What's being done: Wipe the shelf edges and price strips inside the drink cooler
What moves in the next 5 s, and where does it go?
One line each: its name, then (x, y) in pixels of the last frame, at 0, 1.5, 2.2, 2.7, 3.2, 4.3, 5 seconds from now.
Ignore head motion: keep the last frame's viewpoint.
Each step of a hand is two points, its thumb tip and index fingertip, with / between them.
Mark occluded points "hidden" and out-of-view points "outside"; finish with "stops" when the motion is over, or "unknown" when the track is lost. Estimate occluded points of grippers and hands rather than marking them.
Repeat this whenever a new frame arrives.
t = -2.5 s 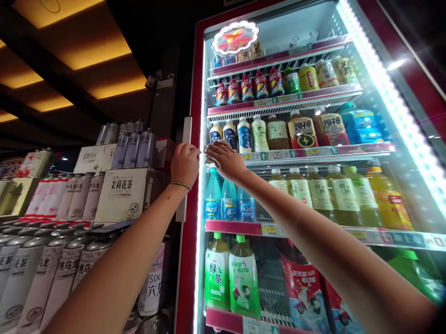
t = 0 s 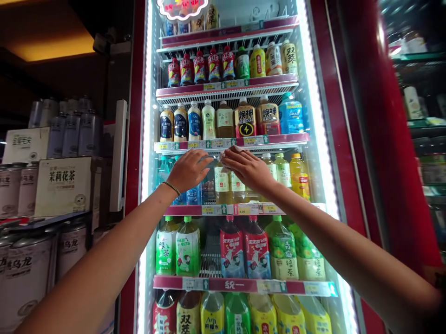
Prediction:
small white wiping cloth: (225, 157) (315, 142) (347, 145) (345, 157) (348, 160) (302, 168) (263, 170)
left hand: (207, 167)/(212, 160) (248, 166)/(254, 149) (283, 166)/(293, 157) (298, 171)/(308, 161) (295, 172)/(305, 165) (247, 177)/(252, 167) (230, 180)/(236, 169)
right hand: (233, 164)/(220, 155) (307, 155)/(293, 143) (348, 163)/(331, 144) (340, 172)/(326, 152) (344, 179)/(329, 159) (303, 182)/(287, 161) (269, 179)/(253, 163)

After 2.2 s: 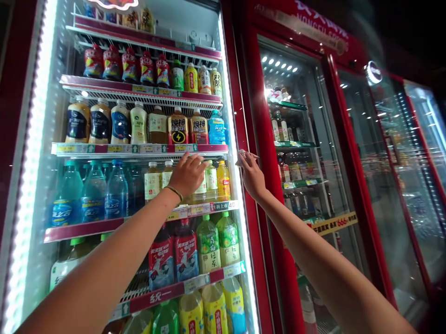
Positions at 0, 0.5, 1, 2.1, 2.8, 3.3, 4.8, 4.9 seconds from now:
small white wiping cloth: (244, 157) (243, 165) (245, 167) (216, 173) (186, 176) (179, 163) (132, 178) (140, 166)
left hand: (201, 172)/(209, 165) (213, 176)/(221, 168) (211, 177)/(219, 171) (170, 183)/(177, 173) (153, 187)/(160, 175) (146, 185)/(152, 175) (90, 200)/(91, 185) (88, 202)/(88, 187)
right hand: (245, 170)/(236, 155) (242, 176)/(233, 161) (244, 181)/(235, 167) (217, 185)/(205, 168) (192, 184)/(176, 170) (182, 180)/(166, 169) (145, 187)/(118, 183) (146, 182)/(123, 173)

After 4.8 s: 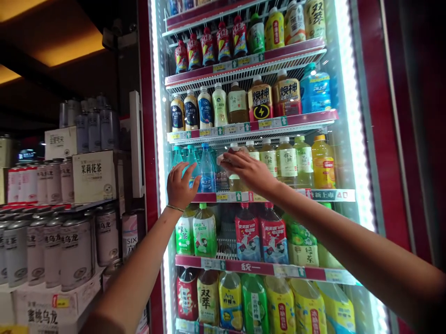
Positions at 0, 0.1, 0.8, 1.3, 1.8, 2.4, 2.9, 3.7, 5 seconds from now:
small white wiping cloth: (226, 158) (231, 146) (212, 147) (190, 158) (177, 151) (163, 163) (161, 167) (191, 159) (227, 160)
left hand: (197, 176)/(196, 164) (196, 178)/(195, 166) (185, 183)/(186, 174) (183, 184)/(185, 175) (178, 204)/(180, 191) (180, 207)/(180, 197) (180, 208)/(181, 200) (185, 209)/(195, 203) (210, 202)/(219, 193)
right hand: (237, 167)/(216, 162) (237, 161)/(218, 154) (216, 160)/(200, 153) (197, 166)/(182, 163) (181, 160)/(167, 158) (169, 168)/(155, 168) (169, 175)/(156, 174) (194, 173)/(179, 169) (230, 171)/(214, 170)

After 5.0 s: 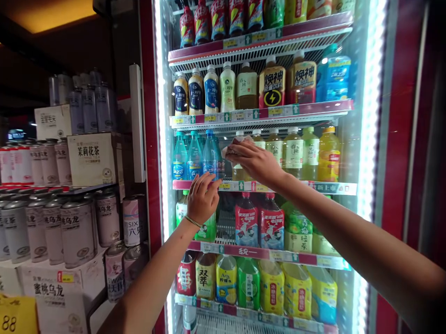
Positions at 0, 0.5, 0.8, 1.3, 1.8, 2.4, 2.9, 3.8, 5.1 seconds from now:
small white wiping cloth: (233, 148) (251, 139) (260, 139) (284, 144) (276, 155) (299, 144) (288, 154) (300, 148) (308, 141)
left hand: (213, 190)/(223, 181) (227, 187)/(236, 178) (234, 184)/(243, 175) (245, 170)/(254, 159) (249, 167)/(257, 153) (249, 168)/(258, 153) (255, 171)/(268, 156) stops
right hand: (236, 160)/(219, 158) (257, 152)/(241, 149) (266, 153)/(248, 149) (282, 160)/(267, 152) (279, 161)/(266, 154) (290, 153)/(281, 146) (288, 160)/(280, 158) (298, 157)/(288, 151) (302, 157)/(289, 142)

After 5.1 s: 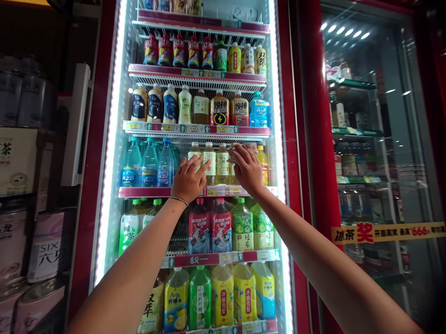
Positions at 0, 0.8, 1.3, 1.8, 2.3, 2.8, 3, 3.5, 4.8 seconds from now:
small white wiping cloth: (240, 151) (238, 158) (242, 151) (247, 157) (247, 155) (256, 153) (253, 157) (252, 153) (276, 149)
left hand: (203, 174)/(212, 161) (203, 174)/(211, 162) (203, 174)/(212, 161) (203, 174)/(211, 162) (203, 174)/(211, 162) (203, 174)/(211, 162) (203, 173)/(211, 162) (203, 174)/(211, 162) (247, 176)/(254, 163)
right hand: (238, 164)/(228, 152) (234, 165)/(225, 159) (242, 163)/(231, 153) (244, 163)/(234, 155) (247, 163)/(237, 156) (253, 162)/(245, 153) (251, 163)/(241, 157) (251, 162)/(241, 153) (275, 162)/(264, 156)

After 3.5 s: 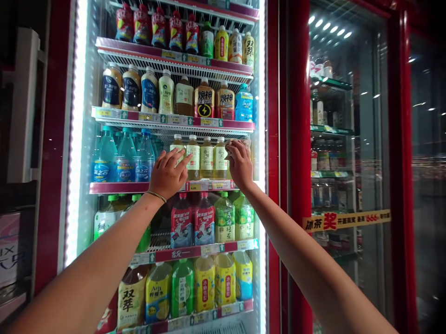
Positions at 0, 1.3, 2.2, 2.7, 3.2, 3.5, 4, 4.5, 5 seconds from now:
small white wiping cloth: (235, 148) (258, 145) (267, 149) (272, 155) (275, 148) (276, 153) (265, 161) (275, 163) (258, 167)
left hand: (184, 169)/(192, 157) (229, 171)/(236, 159) stops
right hand: (234, 158)/(224, 148) (256, 158)/(246, 152) (265, 161)/(256, 151) (268, 163)/(258, 155) (272, 161)/(267, 145) (271, 167)/(266, 149) (267, 173)/(259, 155) (268, 177)/(266, 157) (257, 177)/(252, 157)

